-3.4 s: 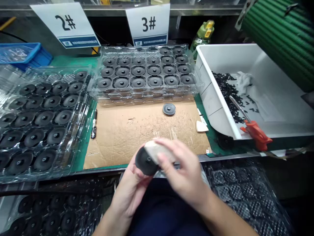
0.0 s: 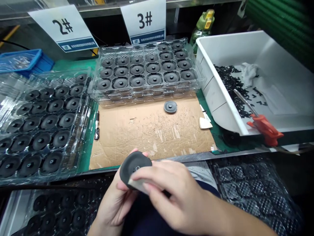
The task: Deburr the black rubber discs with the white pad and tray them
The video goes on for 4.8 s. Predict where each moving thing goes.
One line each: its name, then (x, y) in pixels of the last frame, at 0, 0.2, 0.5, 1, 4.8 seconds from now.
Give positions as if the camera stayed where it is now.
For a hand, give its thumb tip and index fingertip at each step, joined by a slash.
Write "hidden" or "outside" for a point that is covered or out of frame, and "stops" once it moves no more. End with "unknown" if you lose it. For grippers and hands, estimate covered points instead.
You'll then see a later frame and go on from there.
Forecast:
black rubber disc: (135, 170) (140, 172) (136, 181) hidden (137, 181)
white fan-shaped pad: (139, 186) (136, 164) (158, 141) (131, 176) (114, 164)
left hand: (132, 174)/(137, 152) (139, 175)/(143, 157) (123, 192)/(139, 159) unknown
right hand: (148, 180)/(133, 173) (151, 173)/(132, 174) (163, 143)/(153, 136) (159, 176)/(135, 174) (136, 163)/(120, 161)

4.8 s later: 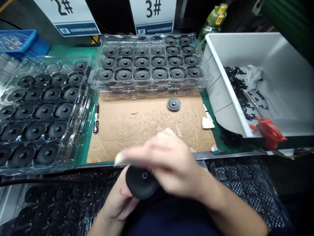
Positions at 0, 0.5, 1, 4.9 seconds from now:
black rubber disc: (143, 178) (132, 170) (133, 173) (173, 183)
white fan-shaped pad: (121, 161) (154, 136) stops
left hand: (130, 182)/(143, 162) (114, 170)/(137, 150) (141, 186)/(97, 161) (169, 188)/(182, 179)
right hand: (145, 160)/(127, 157) (163, 143)/(156, 139) (147, 169)/(143, 159) (180, 174)/(169, 173)

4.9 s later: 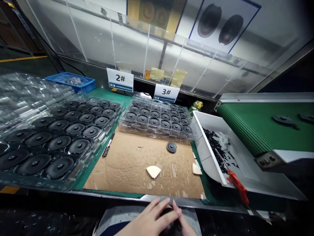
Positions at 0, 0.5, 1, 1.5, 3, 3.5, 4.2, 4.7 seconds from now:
black rubber disc: (169, 220) (141, 190) (131, 184) (132, 186) (155, 205) (158, 196) (156, 186) (149, 181)
white fan-shaped pad: (154, 172) (154, 172) (149, 180) (150, 186) (160, 183) (178, 185) (183, 182) (163, 183)
left hand: (165, 230)/(179, 211) (137, 201)/(140, 180) (123, 190)/(129, 172) (122, 191)/(131, 172) (153, 197)/(155, 181) (153, 196)/(158, 181) (156, 192)/(151, 173) (146, 184)/(146, 171)
right hand: (177, 208)/(165, 210) (161, 175)/(159, 170) (152, 183)/(147, 177) (151, 189)/(147, 182) (171, 188)/(156, 189) (179, 188)/(175, 179) (184, 190)/(181, 176) (168, 183)/(161, 176)

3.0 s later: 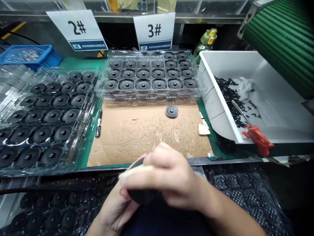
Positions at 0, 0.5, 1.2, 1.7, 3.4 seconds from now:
black rubber disc: (142, 187) (143, 180) (138, 170) (137, 160) (137, 179)
white fan-shaped pad: (132, 173) (175, 156) (172, 165) (151, 161) (154, 139)
left hand: (133, 183)/(146, 157) (131, 186)/(146, 159) (132, 182)/(135, 152) (128, 166)/(133, 148) (128, 183)/(141, 156)
right hand: (149, 179)/(128, 182) (177, 159)/(172, 150) (175, 175)/(166, 160) (159, 160)/(147, 155) (159, 144)/(149, 138)

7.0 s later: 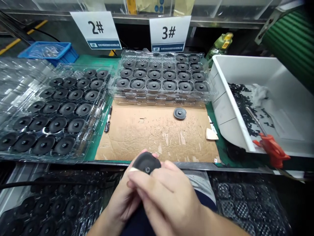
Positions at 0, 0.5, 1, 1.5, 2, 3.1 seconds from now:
black rubber disc: hidden (149, 172) (147, 173) (145, 175) (158, 174) (181, 200)
white fan-shaped pad: (135, 172) (163, 170) (139, 172) (159, 147) stops
right hand: (151, 191)/(134, 177) (167, 179)/(152, 170) (159, 175)/(141, 175) (167, 148)/(160, 141) (177, 160)/(174, 153) (192, 218)/(192, 207)

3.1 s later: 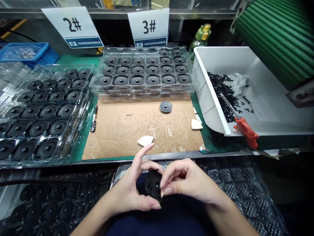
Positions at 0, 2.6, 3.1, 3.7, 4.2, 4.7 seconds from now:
black rubber disc: hidden outside (256, 54) (161, 124) (142, 169) (150, 168)
left hand: (160, 211)/(151, 147) (151, 174)/(158, 168) unknown
right hand: (163, 198)/(163, 188) (163, 112)/(171, 96) (277, 9)/outside (161, 132)/(159, 81) (146, 191)/(160, 140) (151, 190)/(156, 145)

